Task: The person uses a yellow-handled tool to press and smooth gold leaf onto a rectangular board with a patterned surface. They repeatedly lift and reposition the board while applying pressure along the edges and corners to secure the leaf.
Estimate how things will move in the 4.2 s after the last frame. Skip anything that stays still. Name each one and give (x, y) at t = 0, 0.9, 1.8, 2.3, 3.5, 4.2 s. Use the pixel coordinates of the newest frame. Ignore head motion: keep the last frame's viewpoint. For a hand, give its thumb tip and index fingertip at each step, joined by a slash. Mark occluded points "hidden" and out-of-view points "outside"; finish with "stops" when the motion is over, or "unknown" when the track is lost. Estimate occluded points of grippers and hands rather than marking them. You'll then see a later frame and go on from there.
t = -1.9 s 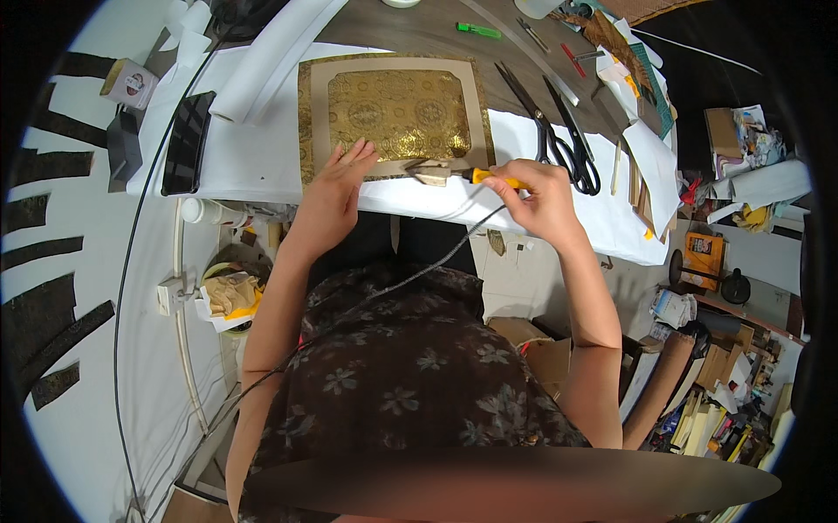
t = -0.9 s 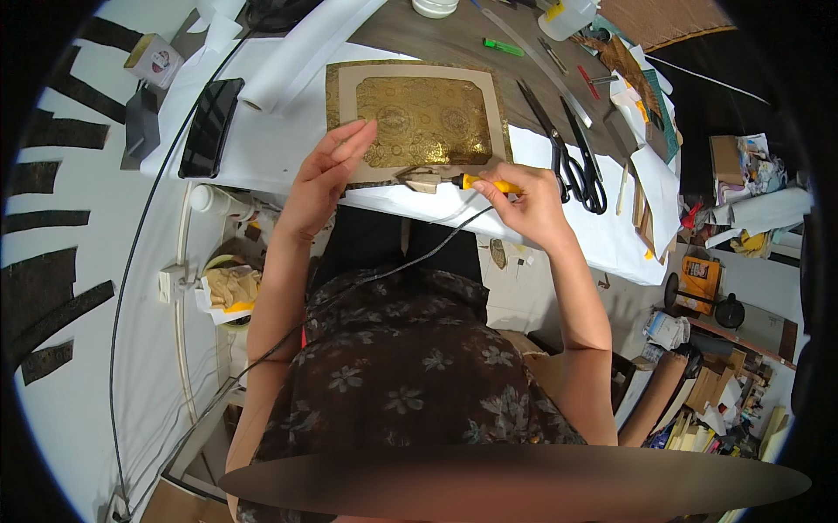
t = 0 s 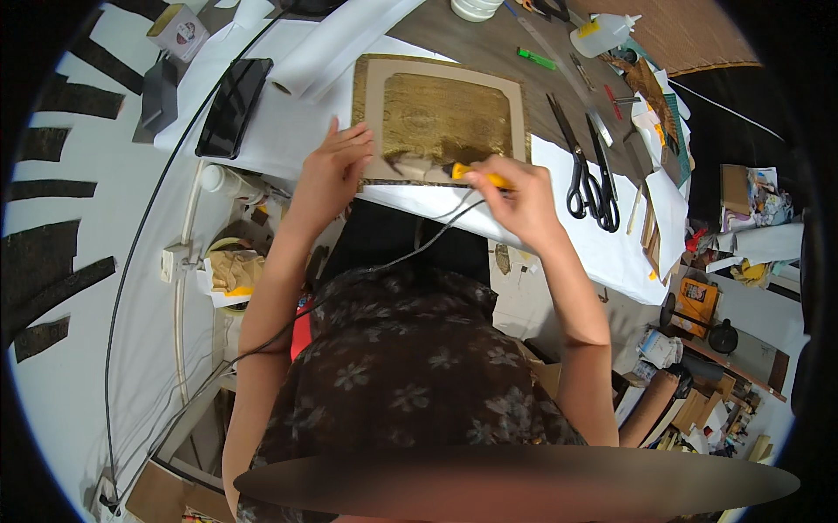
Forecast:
gold patterned rectangular board: (443, 120) (430, 120) stops
yellow-handled mini iron: (453, 170) (504, 205) (493, 196) (541, 191) (496, 190) (536, 206)
left hand: (366, 156)/(375, 145) (407, 187)/(438, 172) (413, 178)/(434, 157) (406, 185)/(440, 164) (403, 184)/(434, 163) (413, 180)/(427, 163)
right hand: (469, 173)/(477, 175) (520, 213)/(526, 212) (510, 205)/(516, 205) (556, 200)/(560, 201) (515, 198)/(523, 200) (552, 215)/(556, 218)

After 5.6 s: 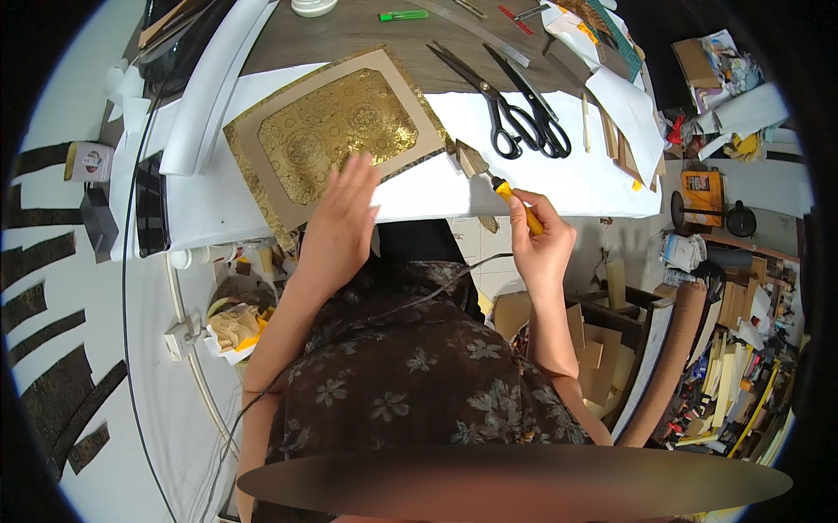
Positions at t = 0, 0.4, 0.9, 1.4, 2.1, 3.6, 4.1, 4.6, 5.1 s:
yellow-handled mini iron: (499, 184) (474, 192) (454, 196) (456, 189) (389, 191) (298, 227) (355, 201) (367, 206) (385, 219)
grey and red utility knife: (542, 103) (542, 103) (542, 103) (542, 103) hidden (534, 81) (502, 131) (499, 203) (499, 212)
left hand: (376, 208)/(374, 167) (387, 220)/(385, 183) (389, 220)/(389, 182) (381, 219)/(385, 181) (408, 233)/(404, 218) (318, 224)/(322, 208) (365, 235)/(361, 241) (373, 236)/(356, 229) (384, 245)/(369, 237)
right hand: (513, 199)/(516, 193) (487, 211)/(488, 198) (467, 216)/(468, 207) (474, 203)/(483, 197) (421, 195)/(395, 199) (536, 99)/(528, 92) (505, 154)/(492, 170) (496, 211)/(498, 191) (514, 225)/(515, 210)

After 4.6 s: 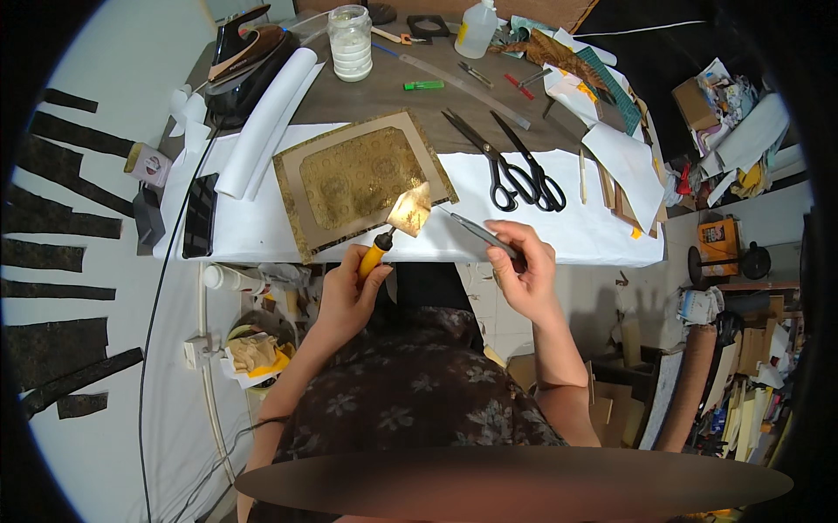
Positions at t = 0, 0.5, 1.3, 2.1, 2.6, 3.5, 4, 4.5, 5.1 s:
yellow-handled mini iron: (384, 242) (397, 255) (403, 258) (401, 258) stops
grey and red utility knife: (484, 235) (485, 243) (483, 249) (475, 261) (478, 262) (481, 264) (481, 265) (481, 267) (472, 270)
left hand: (386, 266)/(373, 260) (395, 276)/(383, 268) stops
right hand: (487, 247)/(489, 230) (502, 258)/(503, 246) (503, 271)/(499, 256) (504, 271)/(501, 256) (506, 275)/(500, 259) (508, 274)/(503, 258) (506, 278)/(500, 262) stops

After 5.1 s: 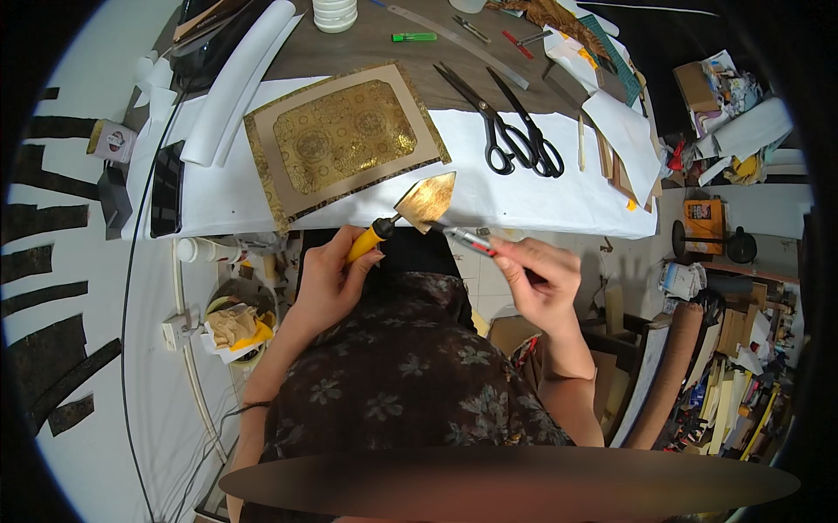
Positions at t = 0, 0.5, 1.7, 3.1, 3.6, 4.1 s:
gold patterned rectangular board: (344, 136) (344, 136) (344, 136) (333, 125) stops
yellow-handled mini iron: (382, 228) (381, 228) (375, 186) (344, 177) (353, 160) (373, 163)
grey and red utility knife: (470, 241) (479, 245) (561, 143) stops
left hand: (378, 250)/(367, 243) (377, 252)/(365, 243) (392, 232)/(393, 192) (276, 201)/(288, 173) (281, 192)/(287, 170) (307, 198)/(299, 177)
right hand: (501, 249)/(497, 231) (501, 254)/(497, 239) (421, 220)/(407, 202) (355, 170)/(371, 166) (363, 158)/(383, 156) (381, 158)/(402, 155)

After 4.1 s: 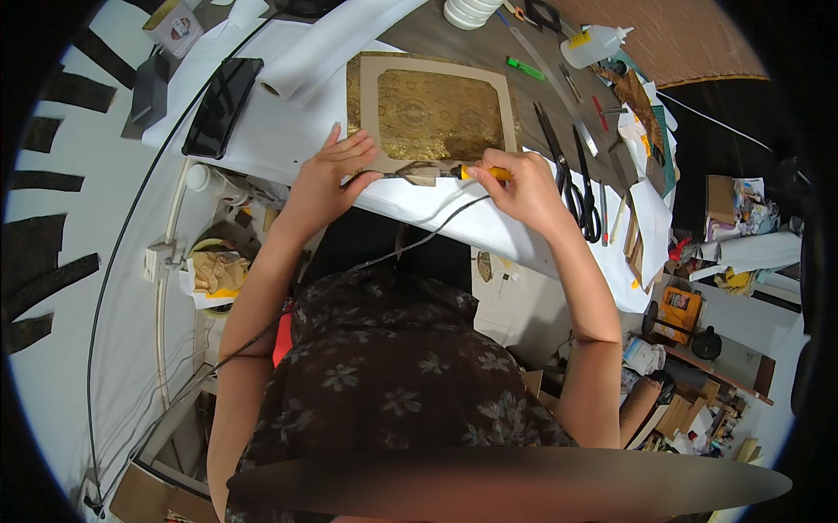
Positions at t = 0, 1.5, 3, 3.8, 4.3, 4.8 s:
gold patterned rectangular board: (432, 115) (417, 118) (413, 149) (485, 47) (499, 56) (463, 102)
yellow-handled mini iron: (460, 171) (510, 190) (556, 222) (622, 220) (630, 203) (624, 190)
left hand: (375, 176)/(374, 151) (348, 166)/(352, 138) (391, 205)/(404, 189) (371, 74)/(380, 34) (376, 93)/(382, 47) (372, 93)/(379, 79)
right hand: (472, 171)/(488, 175) (520, 188)/(532, 194) (562, 230)/(545, 235) (605, 231)/(600, 221) (602, 198)/(604, 200) (631, 212)/(616, 197)

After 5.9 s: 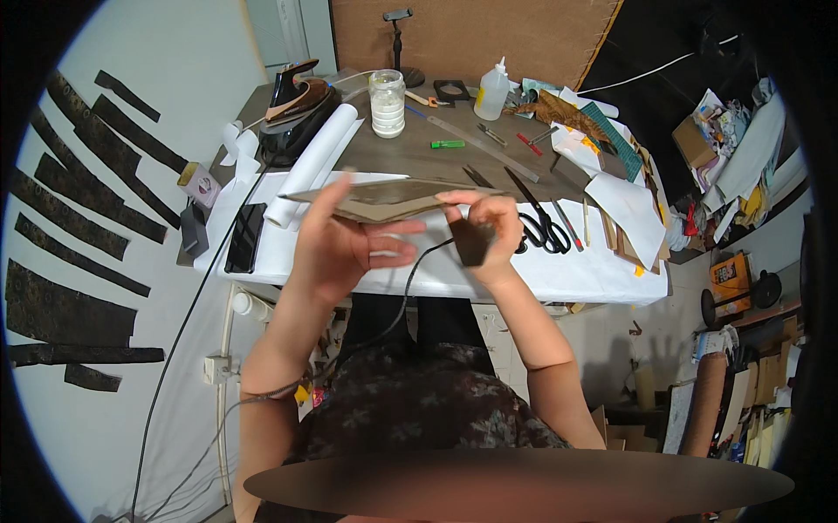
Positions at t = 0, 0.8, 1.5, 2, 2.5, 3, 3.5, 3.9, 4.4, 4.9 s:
gold patterned rectangular board: (386, 203) (373, 149) (344, 145) (329, 147) (314, 160) (333, 151) (324, 164) (329, 166) (349, 213) (306, 223)
yellow-handled mini iron: (471, 239) (458, 244) (459, 255) (452, 260) (457, 261) (453, 245) (461, 253) (492, 170) (481, 179) (536, 206)
left hand: (348, 182)/(402, 198) (400, 227)/(386, 196) (415, 235)/(399, 212) (404, 221)/(391, 211) (403, 230)/(396, 214) (403, 235)/(392, 216) (406, 243)/(400, 226) (407, 254)/(392, 231) (325, 215)/(292, 162) (293, 141)/(295, 124)
right hand: (449, 208)/(475, 212) (471, 247)/(440, 253) (471, 261)/(441, 265) (466, 264)/(436, 274) (466, 267)/(445, 264) (468, 251)/(436, 256) (470, 261)/(448, 257) (442, 210)/(467, 190) (424, 226)/(457, 203) (556, 212)/(522, 224)

